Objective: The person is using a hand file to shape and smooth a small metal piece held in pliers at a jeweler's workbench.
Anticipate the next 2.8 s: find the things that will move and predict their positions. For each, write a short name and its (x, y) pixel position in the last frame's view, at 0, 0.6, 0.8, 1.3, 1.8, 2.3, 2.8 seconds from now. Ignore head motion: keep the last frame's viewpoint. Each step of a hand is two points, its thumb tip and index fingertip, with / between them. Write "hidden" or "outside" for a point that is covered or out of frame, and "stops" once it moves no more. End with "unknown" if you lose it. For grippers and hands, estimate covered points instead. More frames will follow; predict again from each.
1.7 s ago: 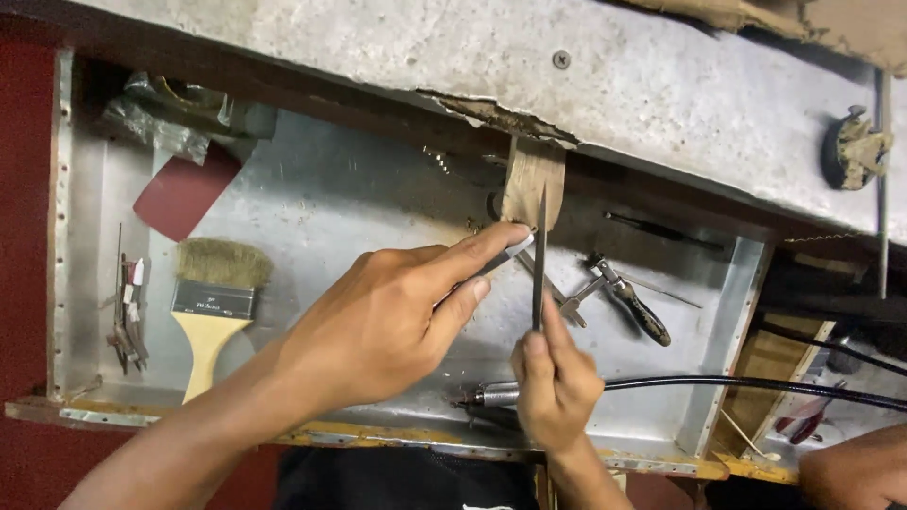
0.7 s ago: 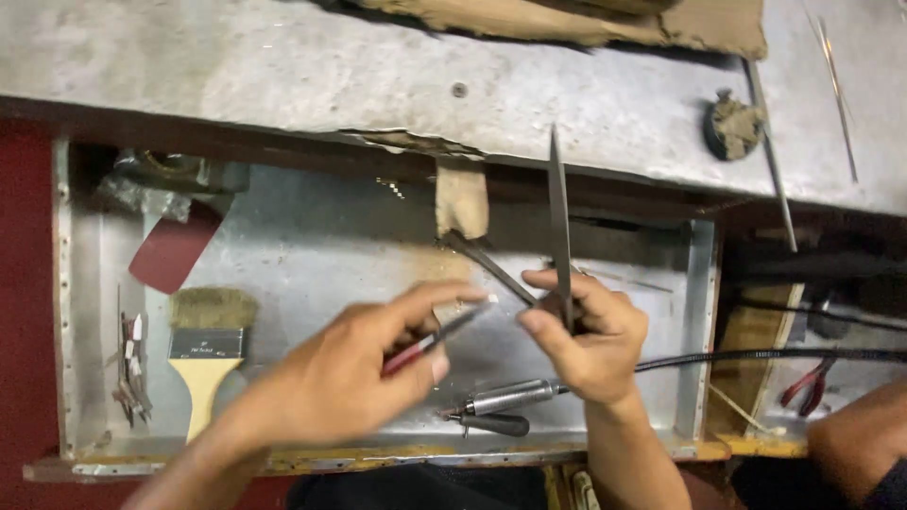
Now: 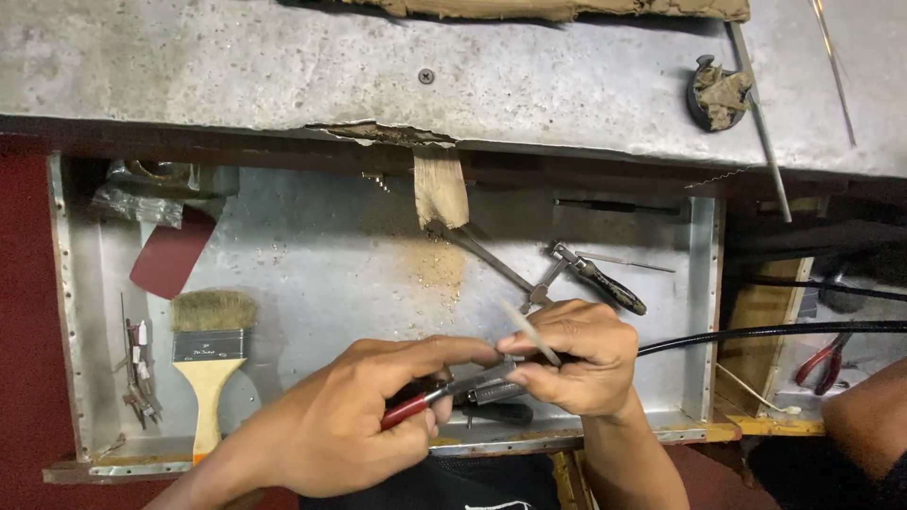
flat metal hand file: (539, 343) (554, 306) (524, 257) (489, 260) (490, 269) (478, 269) (508, 284)
red-handled pliers: (439, 391) (445, 386) (402, 328) (384, 251) stops
small metal piece: (512, 360) (518, 357) (499, 318) (454, 222) stops
left hand: (429, 412)/(498, 359) (446, 403)/(505, 349) (415, 307)/(449, 253) (368, 244)/(443, 214) (346, 269)/(437, 213) (347, 269)/(433, 216) (356, 262)/(440, 214)
right hand: (503, 377)/(504, 339) (513, 361)/(510, 341) (531, 326)/(546, 292) (508, 319)/(516, 280) (514, 333)/(518, 295) (503, 333)/(506, 296) (533, 346)/(540, 307)

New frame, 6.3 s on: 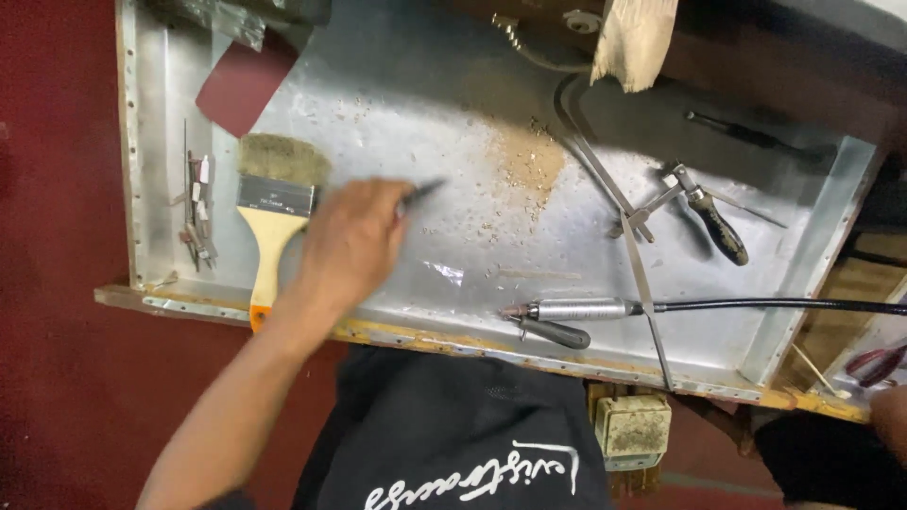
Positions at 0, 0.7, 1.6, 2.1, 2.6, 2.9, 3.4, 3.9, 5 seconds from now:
flat metal hand file: (645, 295) (646, 266) (678, 266) (682, 256) (729, 135) (670, 147) (730, 171) (770, 205) (663, 136)
red-handled pliers: (414, 197) (435, 279) (523, 266) (527, 284) (518, 107) (549, 93) (530, 168) (567, 255) (542, 107)
small metal piece: hidden hidden (575, 282) (587, 275) (601, 101) (636, 88) (634, 166) (633, 236) hidden
left hand: (405, 214)/(406, 190) (460, 282)/(460, 247) (531, 288)/(565, 224) (508, 301)/(573, 249) (490, 126)/(607, 81) (532, 88)/(633, 70) (537, 217)/(625, 152) (553, 274)/(640, 211) (518, 88)/(622, 88)

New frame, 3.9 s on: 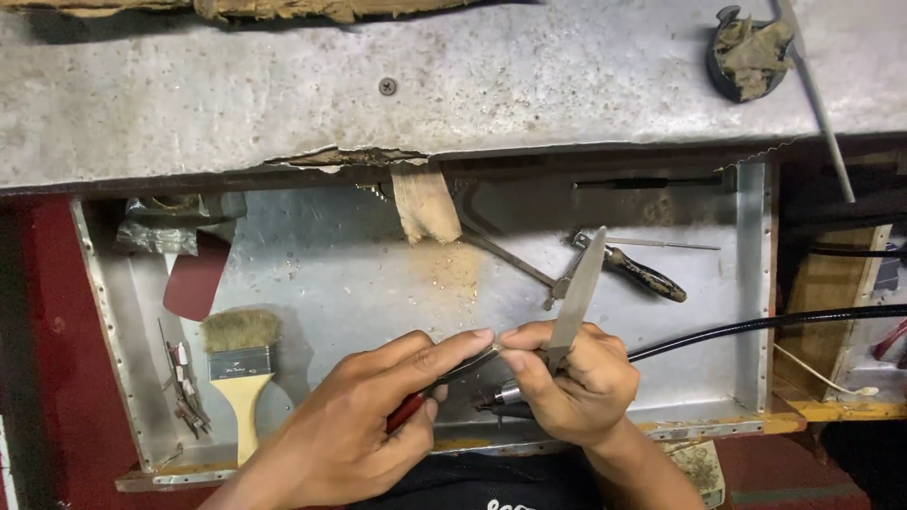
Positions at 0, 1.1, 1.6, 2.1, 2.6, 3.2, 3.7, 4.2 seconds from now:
flat metal hand file: (572, 312) (475, 267) (493, 292) (464, 253) (492, 292) (487, 284) (466, 261) (487, 288)
red-handled pliers: (432, 387) (372, 271) stops
left hand: (431, 403)/(486, 330) (353, 258)/(435, 233) (352, 260)/(433, 234) (351, 260)/(435, 234) (352, 258)/(435, 233) (346, 265)/(433, 235) (345, 268)/(430, 234) (354, 254)/(430, 238)
right hand: (511, 350)/(511, 338) (501, 326)/(502, 288) (506, 335)/(510, 299) (491, 313)/(493, 273) (508, 334)/(512, 295) (507, 327)/(509, 289) (493, 319)/(495, 278) (505, 327)/(507, 289)

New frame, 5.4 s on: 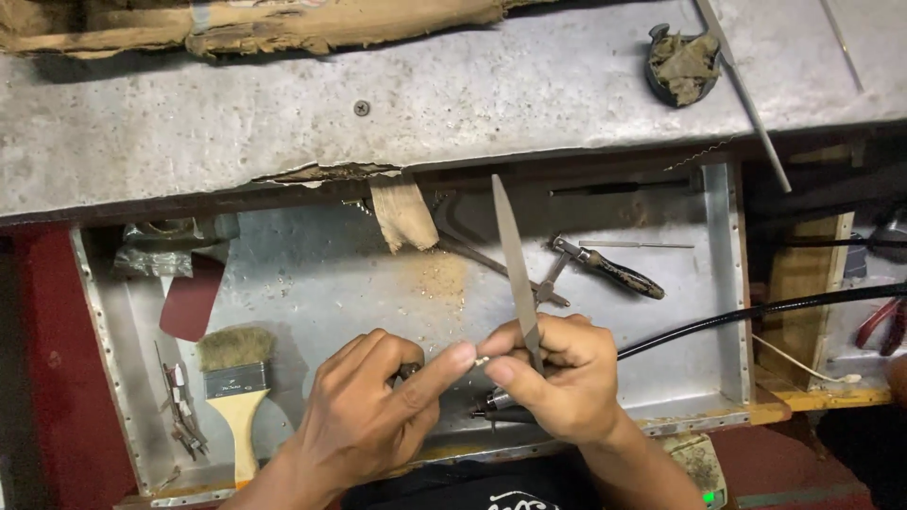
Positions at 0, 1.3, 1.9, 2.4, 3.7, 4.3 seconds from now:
flat metal hand file: (520, 288) (468, 301) (470, 259) (471, 292) (466, 267) (481, 279)
red-handled pliers: (408, 373) (378, 298) (378, 292) (379, 291) stops
small metal piece: (482, 361) (402, 254) (401, 251) (403, 251) hidden hidden
left hand: (417, 374)/(461, 352) (378, 320)/(393, 251) (373, 314)/(396, 246) (375, 314)/(397, 246) (386, 314)/(398, 245) (382, 316)/(407, 248)
right hand: (487, 364)/(483, 345) (478, 353)/(483, 309) (473, 322)/(482, 277) (475, 340)/(480, 299) (460, 327)/(479, 284) (488, 319)/(490, 274)

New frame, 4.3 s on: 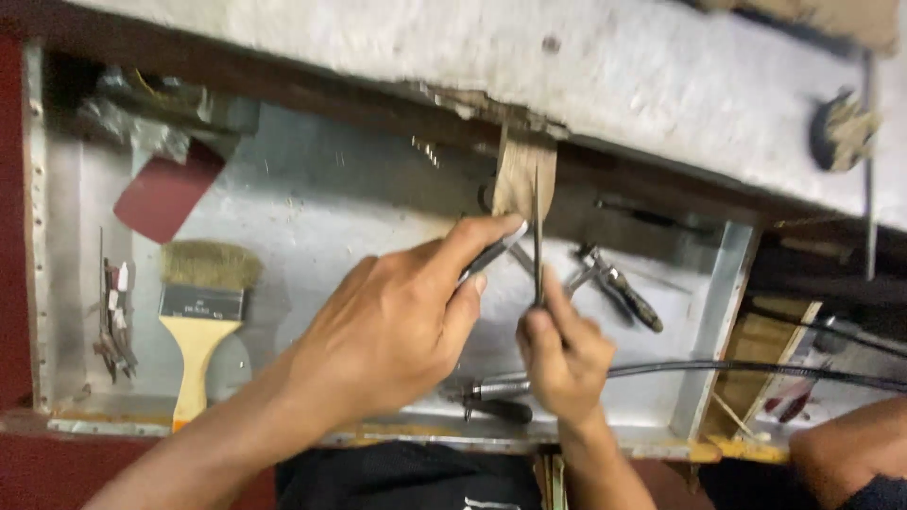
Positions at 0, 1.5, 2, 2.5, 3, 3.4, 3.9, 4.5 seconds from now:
flat metal hand file: (539, 269) (596, 251) (641, 294) (585, 254) (540, 262) (529, 238) (542, 272) (525, 240)
red-handled pliers: (483, 258) (484, 265) (502, 363) (496, 280) (458, 234) stops
small metal piece: hidden (543, 227) (569, 337) (552, 279) (533, 218) (534, 219) (536, 219) hidden
left hand: (477, 284)/(518, 217) (476, 294)/(524, 230) (475, 401)/(555, 333) (466, 313)/(522, 253) (428, 214)/(529, 201) (441, 217)/(527, 196) stops
right hand: (536, 311)/(549, 267) (578, 296)/(596, 250) (573, 338)/(572, 323) (576, 315)/(594, 270) (545, 316)/(565, 281) (541, 298)/(558, 264) (546, 318)/(568, 286) (536, 297)/(553, 266)

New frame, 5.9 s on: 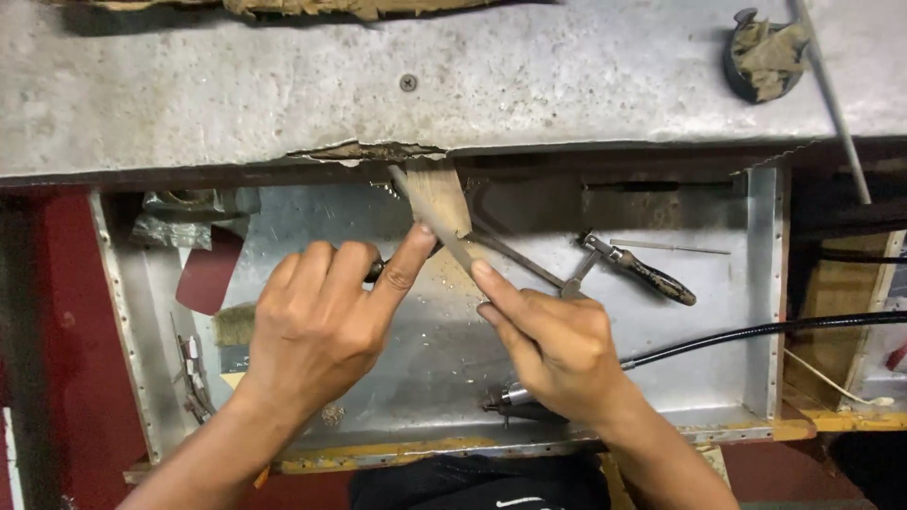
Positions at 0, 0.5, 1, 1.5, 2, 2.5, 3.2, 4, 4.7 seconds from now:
flat metal hand file: (458, 252) (485, 273) (502, 288) (468, 254) (497, 283) (461, 252) (590, 287) (494, 284) (498, 281)
red-handled pliers: (377, 268) (388, 262) (394, 265) (392, 267) (392, 266) (383, 267) (426, 377) (400, 254) hidden
small metal piece: hidden hidden hidden hidden hidden hidden (501, 331) (431, 226) (435, 223)
left hand: (361, 258)/(430, 224) (367, 257)/(447, 240) (365, 254)/(447, 236) (364, 262)/(447, 237) (368, 261)/(447, 237) (375, 272)/(437, 235) (422, 402)/(469, 327) (376, 294)/(421, 220) (366, 298)/(423, 213)
right hand: (492, 309)/(492, 273) (510, 342)/(509, 296) (520, 332)/(523, 294) (496, 311)/(498, 273) (515, 331)/(520, 294) (497, 312)/(502, 264) (513, 332)/(517, 317) (506, 340)/(508, 295) (511, 338)/(513, 293)

